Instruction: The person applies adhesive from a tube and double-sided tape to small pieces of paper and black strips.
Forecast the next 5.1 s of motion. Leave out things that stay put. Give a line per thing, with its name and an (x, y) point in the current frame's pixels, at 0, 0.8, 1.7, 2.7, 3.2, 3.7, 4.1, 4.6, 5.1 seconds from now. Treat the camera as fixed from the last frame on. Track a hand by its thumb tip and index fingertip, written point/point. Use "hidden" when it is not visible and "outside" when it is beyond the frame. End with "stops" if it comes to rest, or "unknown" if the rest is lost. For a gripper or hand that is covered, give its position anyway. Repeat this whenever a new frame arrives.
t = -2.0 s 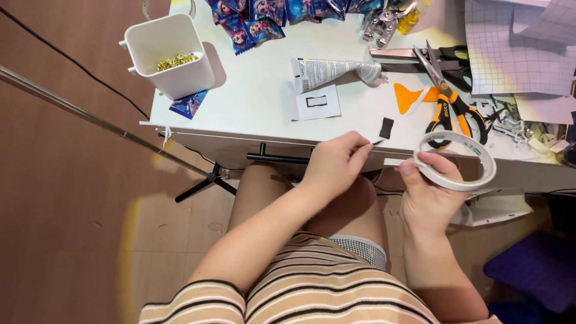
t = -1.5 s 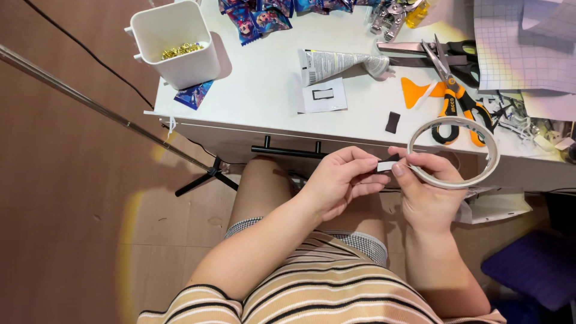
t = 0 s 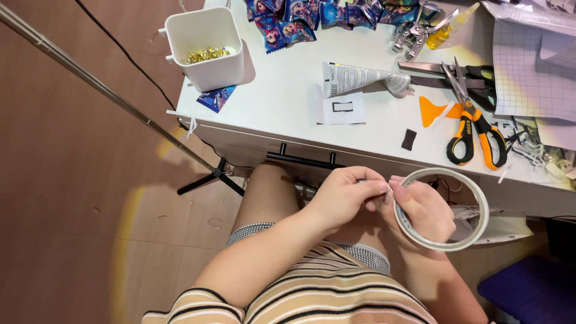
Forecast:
roll of white double-sided tape: (441, 209) (448, 120) (437, 115) stops
silver glue tube: (365, 79) (365, 79) (368, 51) (402, 55) (406, 59) stops
white paper with a taped black rectangle: (343, 108) (343, 108) (338, 96) (319, 59) stops
blue printed paper wrapper with white back: (216, 99) (216, 99) (216, 99) (216, 99) (224, 100) (241, 113) (326, 157) (334, 162) (348, 138)
small black strip: hidden (329, 104) (320, 93) (307, 59) stops
left hand: (383, 186)/(386, 186) (311, 108)/(315, 109) (327, 109)/(320, 102) (268, 112)/(259, 93) (235, 129)/(225, 107) (230, 111)/(229, 115) (310, 160)/(308, 145) (321, 158)/(328, 159) (328, 144)/(328, 109)
right hand: (386, 191)/(391, 189) (436, 141)/(454, 154) (393, 70)/(395, 61) (418, 75)/(434, 51) (354, 113)/(365, 95) (328, 159)/(334, 147) (328, 172)/(332, 160) (343, 167)/(353, 157) (368, 143)/(375, 124)

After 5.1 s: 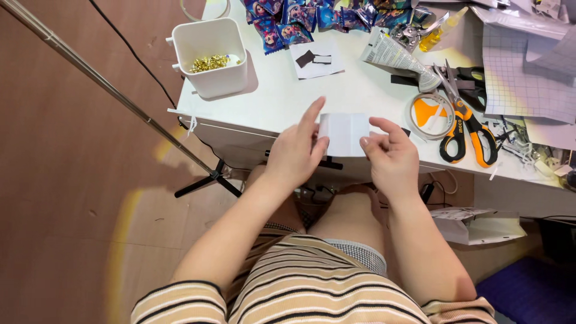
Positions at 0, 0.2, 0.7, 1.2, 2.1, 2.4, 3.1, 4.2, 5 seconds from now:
silver glue tube: (400, 59) (400, 59) (400, 59) (401, 64) (410, 112) (404, 118) (400, 120) (406, 107) (414, 100)
blue printed paper wrapper with white back: (345, 135) (345, 124) stops
left hand: (325, 140)/(325, 106) (330, 126)/(336, 118) (330, 130)/(353, 121) (338, 132)/(356, 113) (343, 126)/(356, 109) stops
right hand: (364, 140)/(371, 121) (361, 127)/(364, 111) (380, 101)/(389, 87) (426, 74)/(428, 64) (377, 118)/(410, 97) (368, 120)/(389, 103) (368, 121)/(380, 115) (374, 111)/(387, 104) (382, 100)/(394, 96)

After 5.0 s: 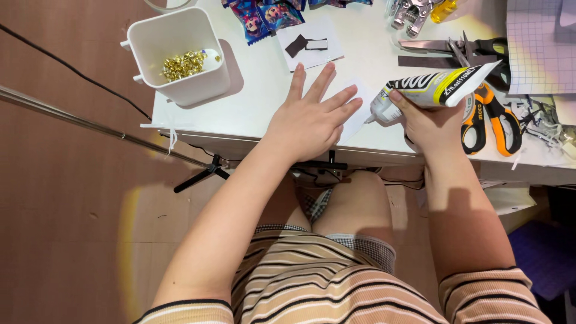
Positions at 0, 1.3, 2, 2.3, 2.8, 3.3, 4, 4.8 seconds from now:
silver glue tube: (430, 91) (446, 80) (481, 74) (422, 100) (407, 105) (416, 93) (442, 78) (411, 139)
right hand: (391, 89)/(406, 84) (410, 77)/(423, 69) (434, 76)/(467, 61) (381, 103)/(409, 82) (366, 112)/(382, 106) (378, 97)/(395, 82) (403, 80)/(414, 74) (392, 111)/(404, 123)

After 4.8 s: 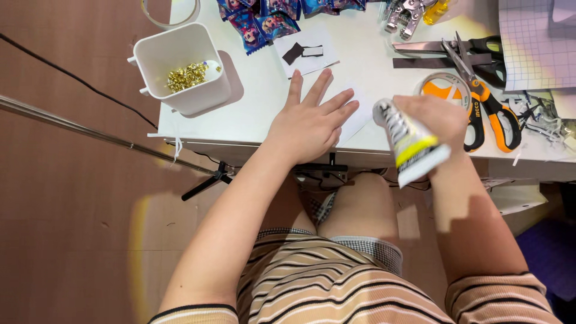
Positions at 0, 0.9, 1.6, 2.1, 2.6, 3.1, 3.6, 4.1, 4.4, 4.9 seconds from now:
silver glue tube: (407, 140) (529, 57) (449, 73) (444, 58) (384, 75) (394, 76) stops
small black strip: (411, 132) (411, 132) (411, 132) (411, 132) (411, 132) (411, 132) (380, 176) (368, 185) (350, 178) (347, 177)
small black strip: (411, 132) (411, 132) (411, 132) (411, 132) (411, 132) (411, 132) (381, 176) (370, 186) (410, 139) (399, 134)
left hand: (340, 128)/(355, 103) (338, 127)/(358, 92) (331, 122)/(340, 95) (333, 122)/(336, 106) (335, 117)/(333, 92) (334, 112)/(333, 91) (371, 188)/(372, 171) (365, 192)/(361, 175) (338, 179)/(344, 171) (335, 181)/(340, 175)
right hand: (388, 113)/(400, 124) (530, 44)/(493, 61) (446, 71)/(448, 67) (453, 77)/(453, 58) (405, 69)/(396, 52) (405, 147)/(418, 132) (385, 178)/(386, 173) (375, 192)/(372, 189) (414, 144)/(415, 146) (417, 118)/(429, 110)

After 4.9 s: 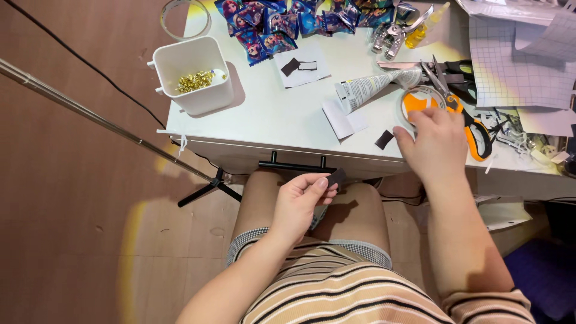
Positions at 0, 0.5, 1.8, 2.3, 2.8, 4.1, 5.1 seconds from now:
roll of white double-sided tape: (422, 109) (448, 102) (431, 177) (406, 177) (407, 182) (399, 235) (465, 201)
small black strip: (336, 178) (343, 187) (337, 179) (347, 182) (344, 183) (353, 197) (337, 117)
left hand: (325, 181)/(330, 176) (331, 185)/(337, 186) (325, 178)/(331, 173) (335, 185)/(344, 176) (344, 191)/(343, 178) (352, 198)/(354, 201) (330, 113)/(325, 122)
right hand: (400, 128)/(411, 121) (455, 110)/(455, 110) (380, 177)/(396, 169) (353, 186)/(367, 177) (355, 185)/(368, 177) (354, 211)/(359, 202) (411, 198)/(433, 193)

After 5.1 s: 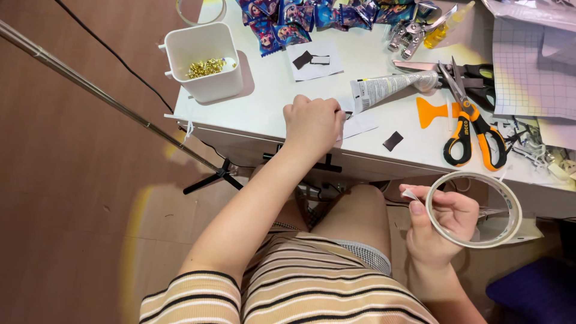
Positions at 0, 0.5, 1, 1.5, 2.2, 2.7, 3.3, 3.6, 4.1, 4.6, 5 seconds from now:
roll of white double-sided tape: (473, 210) (464, 202) (454, 193) (464, 178) (488, 190) (457, 177) (447, 181) (454, 189) (436, 176) (435, 213) (435, 239)
small black strip: (392, 140) (392, 140) (392, 140) (392, 140) (392, 162) (392, 178) (388, 177) (387, 179) (376, 189) (372, 189) (366, 195)
left hand: (340, 110)/(334, 119) (340, 112)/(333, 110) (392, 187)/(391, 181) (395, 179)/(390, 179) (391, 160)/(396, 164) (380, 177)/(393, 169) (380, 181)/(387, 170) (383, 182)/(387, 170) (383, 193)/(387, 182) (379, 190)/(383, 192) (374, 183)/(378, 184)
right hand: (417, 202)/(440, 199) (409, 198)/(429, 194) (405, 191)/(423, 187) (413, 182)/(427, 176) (433, 179)/(451, 179) (399, 179)/(416, 173) (391, 182)/(402, 177) (395, 177)/(408, 171) (392, 190)/(404, 178) (378, 193)/(388, 192) (395, 197)/(404, 199)

